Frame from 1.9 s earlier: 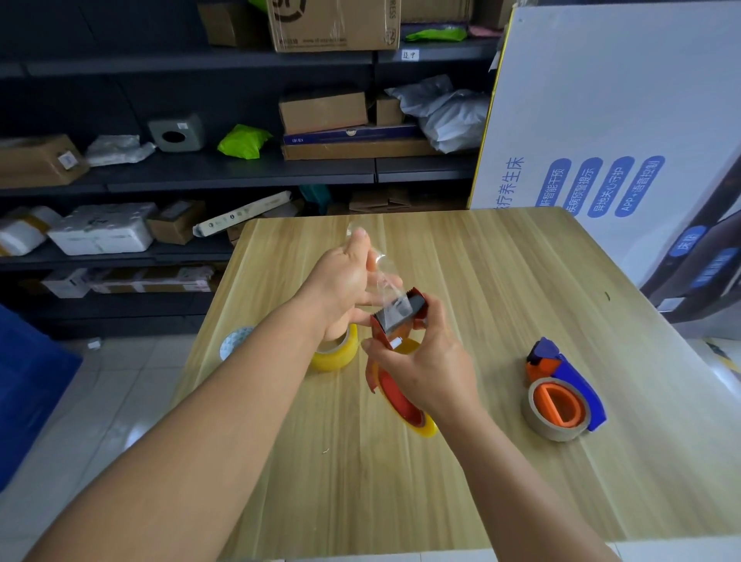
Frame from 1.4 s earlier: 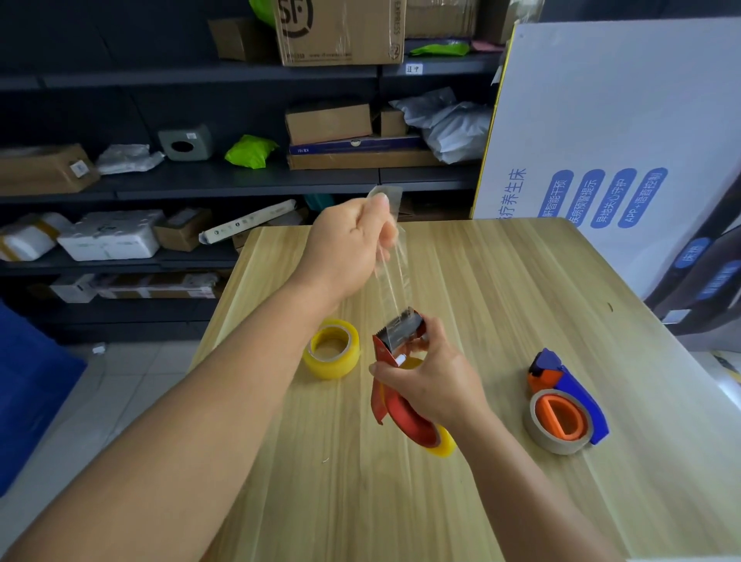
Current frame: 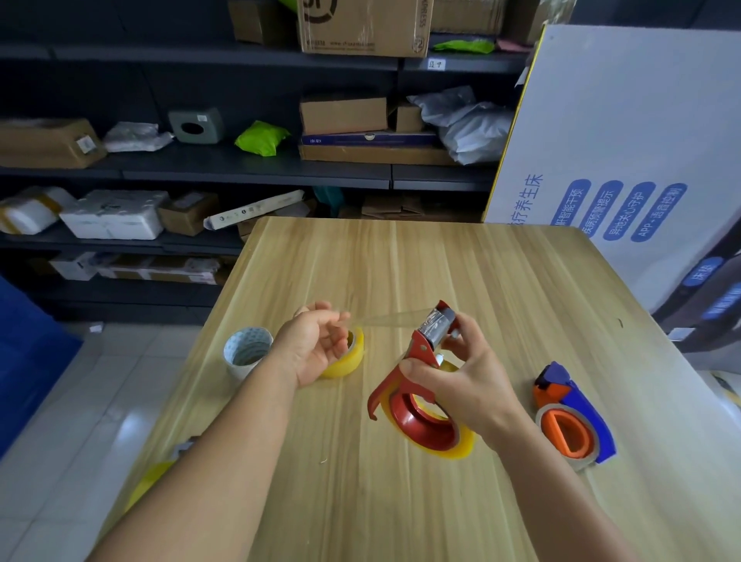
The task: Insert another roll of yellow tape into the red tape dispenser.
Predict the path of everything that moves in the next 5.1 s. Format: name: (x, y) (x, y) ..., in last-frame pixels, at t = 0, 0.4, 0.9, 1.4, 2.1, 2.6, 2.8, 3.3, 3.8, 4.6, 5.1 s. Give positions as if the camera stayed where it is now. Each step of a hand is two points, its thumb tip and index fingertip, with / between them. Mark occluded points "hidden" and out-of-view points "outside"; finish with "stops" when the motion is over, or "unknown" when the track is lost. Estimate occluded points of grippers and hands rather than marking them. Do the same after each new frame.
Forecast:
red tape dispenser with yellow tape: (424, 388) (417, 385) (419, 377) (409, 379) (343, 423) (285, 495) (284, 506) (296, 495) (296, 499) (291, 504) (295, 495)
left hand: (339, 320)/(331, 306) (338, 323)/(345, 310) (344, 346)/(359, 335) (371, 398)/(384, 377) (309, 460)/(317, 431) outside/(277, 541) (244, 559)/(276, 538) (261, 518)/(273, 520) (264, 514)/(278, 529) (254, 509)/(262, 500) (263, 487)/(247, 454)
right hand: (400, 362)/(430, 311) (396, 359)/(423, 310) (401, 339)/(432, 301) (394, 331)/(422, 311) (318, 374)/(353, 356) (266, 466)/(273, 448) (266, 486)/(276, 469) (275, 486)/(289, 469) (277, 479)/(285, 473) (277, 479)/(284, 484) (289, 470)/(318, 436)

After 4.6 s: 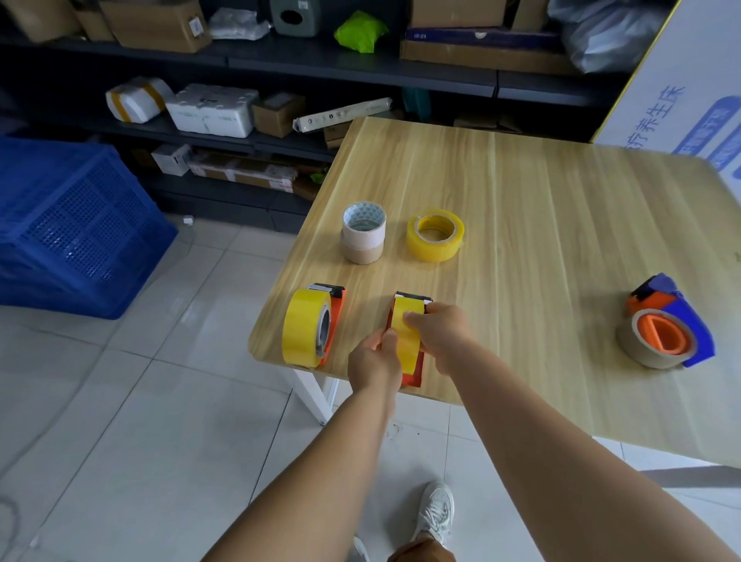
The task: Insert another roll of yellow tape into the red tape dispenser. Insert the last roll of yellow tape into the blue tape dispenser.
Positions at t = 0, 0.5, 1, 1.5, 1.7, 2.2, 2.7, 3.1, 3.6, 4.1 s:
blue and orange tape dispenser: (668, 320) (668, 320) (668, 320) (668, 320) (656, 303) (589, 297) (573, 282) (573, 282) (579, 271) (579, 271)
nearly empty brown tape roll: (656, 338) (656, 338) (656, 338) (644, 338) (639, 338) (573, 319) (557, 310) (558, 312) (557, 275) (468, 214)
left hand: (388, 326)/(387, 327) (401, 307)/(381, 287) (488, 296)/(476, 253) (634, 320)/(624, 283) (652, 333)/(652, 303) (587, 312)/(565, 294) (563, 299)/(542, 278) (560, 300)/(546, 288) (559, 255)/(548, 256) (453, 199)/(444, 191)
right hand: (403, 312)/(409, 316) (419, 301)/(437, 287) (496, 293)/(519, 257) (644, 312)/(655, 285) (669, 323)/(670, 302) (622, 319)/(608, 299) (570, 300)/(574, 273) (563, 323)/(575, 270) (563, 295)/(578, 243) (470, 230)/(493, 177)

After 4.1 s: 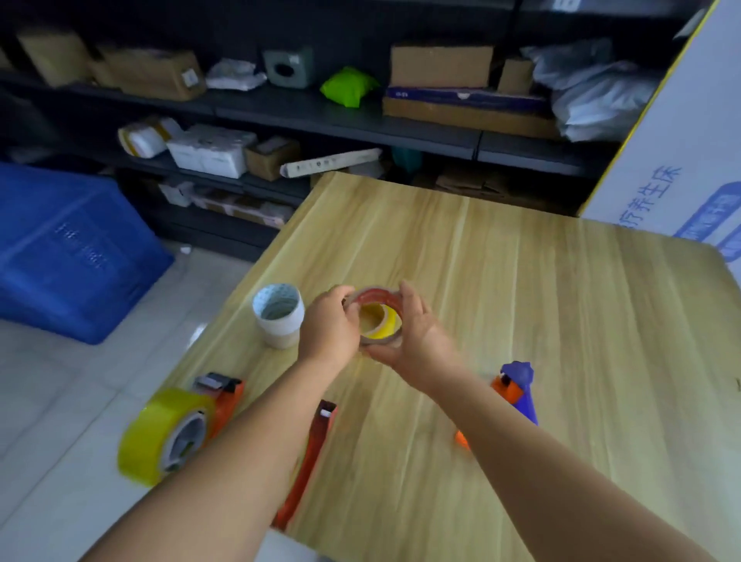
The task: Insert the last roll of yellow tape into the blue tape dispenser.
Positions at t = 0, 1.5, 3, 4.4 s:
nearly empty brown tape roll: (374, 316) (270, 291) stops
yellow tape roll: (376, 321) (366, 314) (441, 332) (491, 399)
left hand: (352, 301)/(350, 287) (346, 299)/(336, 266) (435, 329)/(441, 298) (495, 351)/(496, 335)
right hand: (358, 346)/(402, 279) (351, 311)/(371, 276) (448, 346)/(451, 327) (513, 358)/(505, 360)

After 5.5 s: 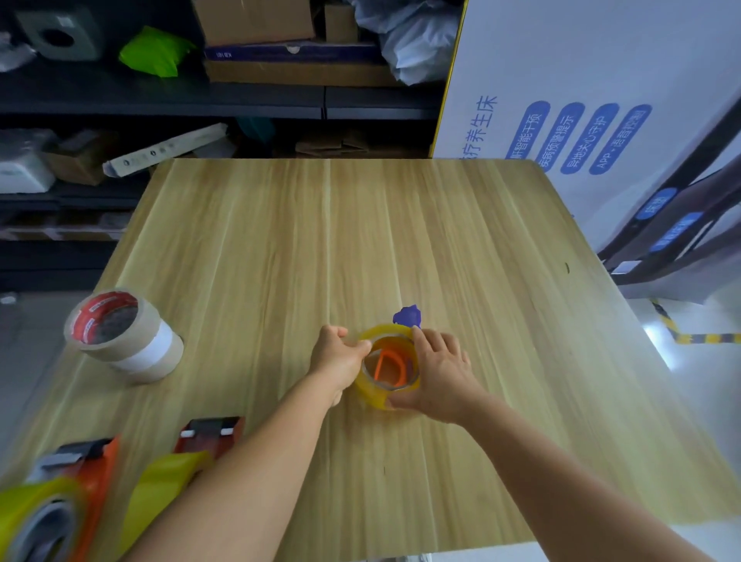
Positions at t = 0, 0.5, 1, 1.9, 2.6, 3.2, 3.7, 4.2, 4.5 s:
blue and orange tape dispenser: (399, 351) (399, 351) (399, 351) (411, 343) (402, 337) (394, 363) (394, 373) (397, 382) (397, 386)
yellow tape roll: (389, 366) (386, 372) (385, 383) (403, 368) (420, 362) (414, 369) (412, 369) (413, 378) (413, 380)
left hand: (369, 340)/(346, 331) (371, 349)/(353, 333) (365, 368)/(350, 346) (384, 344)/(390, 351) (439, 368)/(411, 335) (380, 308)/(374, 320) (362, 320)/(362, 331) (362, 334)/(358, 341) (359, 351)/(359, 352)
right hand: (381, 398)/(410, 320) (388, 408)/(401, 332) (392, 416)/(390, 338) (406, 400)/(406, 357) (409, 389)/(427, 332) (424, 402)/(411, 346) (391, 383)/(406, 349) (395, 379)/(407, 368) (392, 386)/(401, 367)

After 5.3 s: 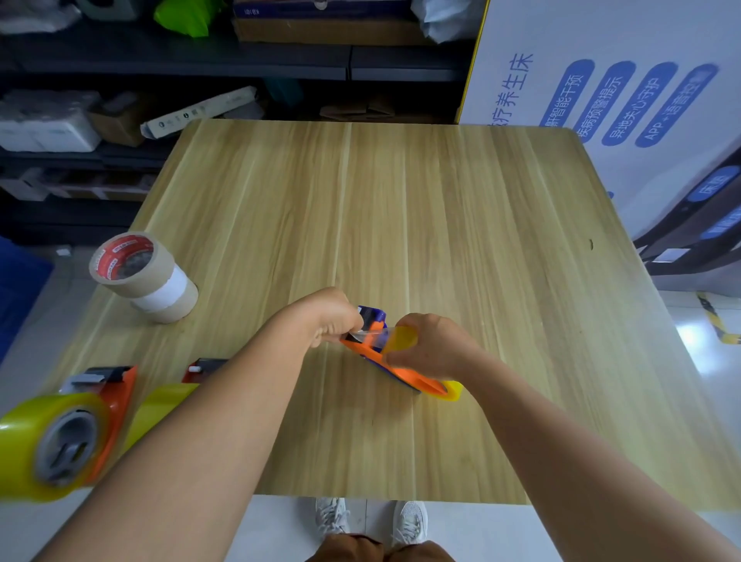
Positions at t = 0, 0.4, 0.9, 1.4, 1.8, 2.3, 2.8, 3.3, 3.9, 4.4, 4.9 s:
blue and orange tape dispenser: (390, 353) (393, 359) (397, 362) (396, 361) (395, 361) (397, 361) (398, 361) (394, 339) (398, 304) (398, 280) (412, 261)
yellow tape roll: (410, 346) (411, 352) (412, 353) (412, 352) (411, 352) (411, 353) (412, 358) (412, 343) (423, 305) (423, 292) (427, 291)
left hand: (350, 329)/(353, 325) (342, 286)/(347, 298) (371, 328)/(355, 330) (376, 330)/(367, 332) (371, 325)/(368, 323) (364, 304)/(363, 310) (358, 311)/(360, 316) (368, 295)/(372, 306) (359, 237)/(368, 247) (369, 178)/(384, 188) (383, 162)/(396, 179)
right hand: (382, 350)/(397, 336) (389, 362)/(398, 346) (390, 360)/(404, 347) (391, 362)/(400, 340) (390, 360)/(400, 343) (391, 361)/(399, 338) (395, 375)/(412, 344) (398, 357)/(423, 301) (417, 331)/(427, 292) (408, 315)/(428, 279) (382, 271)/(451, 197)

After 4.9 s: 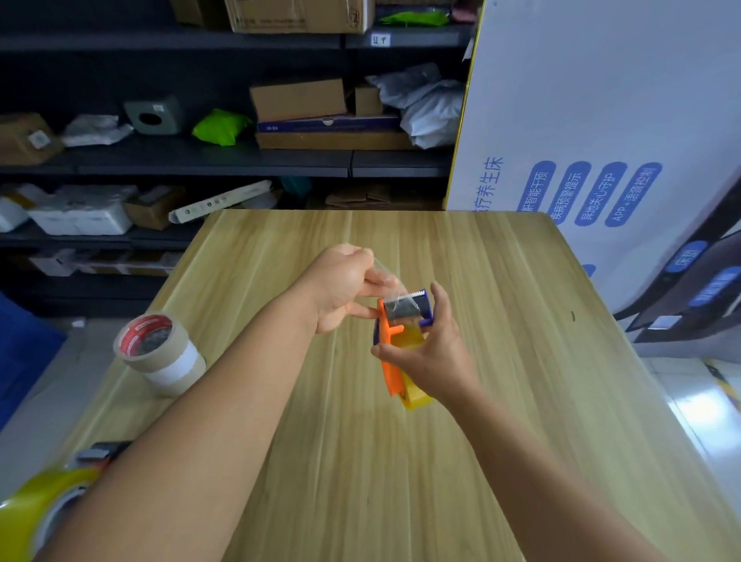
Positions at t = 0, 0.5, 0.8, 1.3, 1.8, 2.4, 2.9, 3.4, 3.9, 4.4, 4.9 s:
blue and orange tape dispenser: (399, 338) (399, 345) (401, 343) (408, 331) (409, 332) (408, 334) (396, 342) (396, 351) (396, 367) (338, 421) (281, 512)
yellow tape roll: (412, 366) (412, 373) (421, 366) (425, 350) (424, 358) (420, 360) (410, 366) (407, 375) (409, 394) (352, 451) (297, 556)
left hand: (371, 258)/(382, 272) (395, 234)/(396, 247) (374, 213)/(378, 226) (351, 186)/(361, 193) (322, 268)/(323, 268) (348, 312)/(357, 310) (352, 331)/(374, 331) (357, 344)/(367, 341) (404, 421)/(374, 353) (375, 514)/(311, 424) outside/(273, 505)
right hand: (372, 347)/(431, 282) (378, 333)/(402, 305) (384, 341)/(409, 322) (394, 327)/(412, 304) (406, 332)/(411, 304) (408, 329)/(408, 301) (396, 330)/(398, 299) (387, 336)/(396, 308) (394, 336)/(402, 318) (330, 380)/(347, 385) (264, 492)/(294, 492)

